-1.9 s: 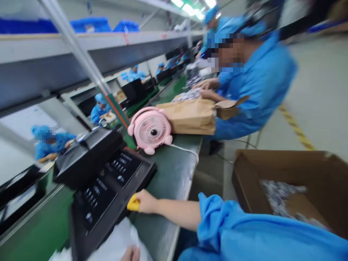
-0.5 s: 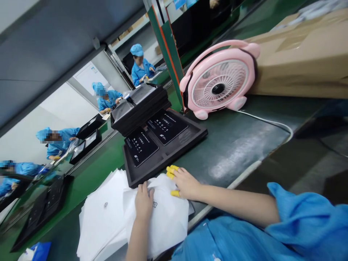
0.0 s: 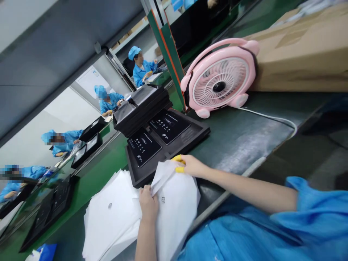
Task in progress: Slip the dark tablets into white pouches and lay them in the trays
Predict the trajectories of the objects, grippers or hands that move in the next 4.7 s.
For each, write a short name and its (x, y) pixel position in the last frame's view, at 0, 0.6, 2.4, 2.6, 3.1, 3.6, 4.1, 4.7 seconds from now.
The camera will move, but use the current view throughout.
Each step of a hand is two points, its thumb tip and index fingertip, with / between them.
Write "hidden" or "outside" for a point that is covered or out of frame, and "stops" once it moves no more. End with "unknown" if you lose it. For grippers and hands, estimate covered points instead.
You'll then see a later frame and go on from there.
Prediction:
dark tablet: (169, 125) (169, 125) (161, 125) (164, 124) (185, 137) (213, 146) (211, 156) (221, 151)
white pouch: (173, 207) (177, 197) hidden hidden hidden (171, 205) (168, 207) (167, 209)
left hand: (150, 190)/(153, 186) (175, 180)/(175, 175) unknown
right hand: (174, 175)/(170, 170) (195, 173)/(190, 170) (143, 112)/(144, 110) (151, 115)/(147, 110) (223, 111)/(226, 108) (241, 135)/(242, 127) (231, 152)/(233, 145) (242, 148)/(247, 140)

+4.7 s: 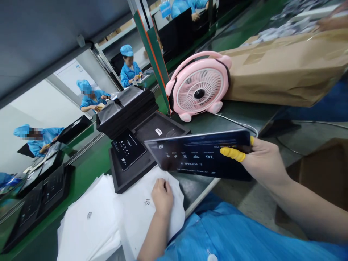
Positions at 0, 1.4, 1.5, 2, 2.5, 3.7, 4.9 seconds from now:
dark tablet: (198, 155) (213, 162) (211, 164) (205, 169) (184, 176) (141, 171) (149, 170)
white pouch: (150, 214) (149, 213) (149, 212) (146, 214) (147, 206) (140, 171) (149, 170)
white pouch: hidden hidden hidden hidden hidden (156, 212) (180, 165)
left hand: (165, 183)/(167, 188) (168, 181)/(165, 180) (169, 182)/(165, 181) (159, 179)/(160, 185) (130, 173)/(132, 180) (158, 161)/(148, 146) (135, 159)/(133, 157)
right hand: (216, 152)/(220, 144) (224, 159)/(228, 149) (222, 163)/(226, 153) (217, 165)/(221, 157) (204, 175)/(208, 173) (155, 162)/(160, 161) (133, 149)/(120, 135)

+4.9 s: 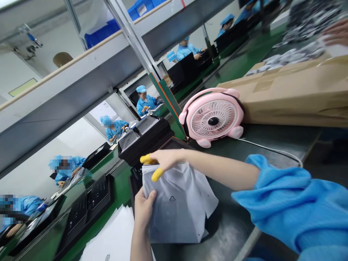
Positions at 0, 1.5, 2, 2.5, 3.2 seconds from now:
dark tablet: (171, 203) (176, 160) stops
white pouch: (171, 203) (176, 160) stops
white pouch: (206, 199) (216, 228) (199, 193) (175, 223) (167, 260)
left hand: (156, 189)/(154, 187) (158, 155)/(159, 156) (161, 177)/(165, 169) (142, 228)/(144, 237) (127, 252)/(129, 260)
right hand: (155, 179)/(142, 164) (225, 245)/(209, 232) (205, 198)/(198, 195) unknown

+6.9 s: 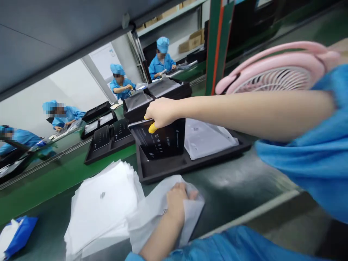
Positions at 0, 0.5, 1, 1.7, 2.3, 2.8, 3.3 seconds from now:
dark tablet: (160, 137) (249, 172) (227, 199) (214, 201) (199, 188) (175, 183) (183, 186)
white pouch: (163, 216) (158, 225) (152, 224) (156, 208) (151, 182) (168, 181) (165, 183)
left hand: (192, 194)/(188, 193) (183, 192)/(185, 196) (154, 188)/(155, 194) (172, 202)/(174, 214) (181, 197)/(185, 207) (227, 196)/(230, 208) (153, 158)/(146, 164)
right hand: (151, 126)/(154, 118) (287, 169)/(278, 165) (259, 202)/(252, 200) (238, 203)/(233, 199) (222, 186)/(216, 179) (197, 178)/(194, 180) (187, 160)/(184, 164)

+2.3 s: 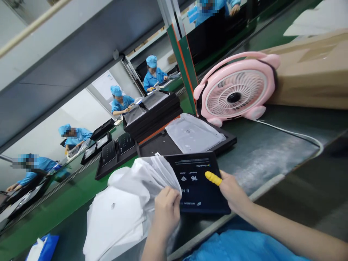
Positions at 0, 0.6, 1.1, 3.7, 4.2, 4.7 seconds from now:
dark tablet: (185, 183) (164, 181) (163, 181) hidden hidden hidden
white pouch: (150, 185) (163, 182) (162, 185) (133, 111) stops
left hand: (172, 192)/(177, 201) (202, 185)/(207, 194) (146, 163)/(143, 169) (137, 116)/(146, 123) (139, 143)/(134, 144) (135, 147)/(133, 149)
right hand: (207, 179)/(205, 174) (186, 176)/(186, 179) (171, 161)/(173, 165) unknown

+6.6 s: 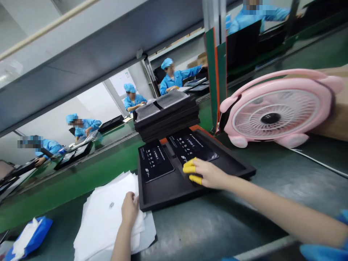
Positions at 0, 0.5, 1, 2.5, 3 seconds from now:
dark tablet: (191, 148) (194, 150) hidden (211, 245) (207, 216)
white pouch: (111, 214) (111, 214) (114, 209) hidden (162, 208)
left hand: (136, 197)/(135, 197) (131, 194)/(131, 196) (125, 195)/(127, 195) unknown
right hand: (189, 177)/(182, 174) (176, 138)/(174, 135) unknown

